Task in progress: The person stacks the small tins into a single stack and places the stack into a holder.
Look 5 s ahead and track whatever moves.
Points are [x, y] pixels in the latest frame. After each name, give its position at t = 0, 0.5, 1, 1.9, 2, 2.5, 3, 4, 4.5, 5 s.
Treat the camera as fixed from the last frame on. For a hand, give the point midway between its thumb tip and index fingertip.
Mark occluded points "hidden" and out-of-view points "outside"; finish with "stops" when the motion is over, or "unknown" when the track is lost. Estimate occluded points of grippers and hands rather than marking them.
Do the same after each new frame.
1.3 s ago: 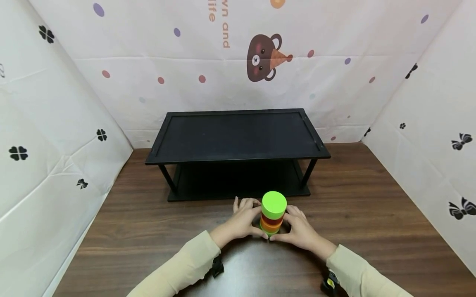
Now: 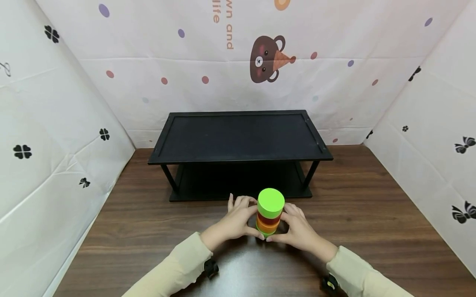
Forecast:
stack of green, red and orange tins: [269, 213] [267, 211] [265, 208] [262, 201] [262, 200] [256, 197] [255, 186] [260, 157] [258, 140] [256, 129]
left hand: [268, 226] [265, 224] [263, 222] [260, 219] [259, 219] [254, 217] [252, 208] [255, 178] [253, 161] [251, 148]
right hand: [269, 231] [267, 229] [265, 226] [261, 222] [261, 222] [256, 219] [254, 211] [258, 181] [256, 165] [256, 153]

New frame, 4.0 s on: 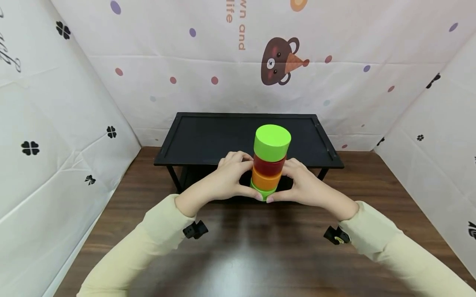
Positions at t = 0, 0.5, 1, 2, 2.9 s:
stack of green, red and orange tins: [269, 163] [268, 145] [266, 133] [263, 125] [263, 124]
left hand: [264, 184] [262, 166] [261, 152] [261, 142] [256, 142]
right hand: [267, 188] [265, 171] [265, 158] [265, 151] [270, 146]

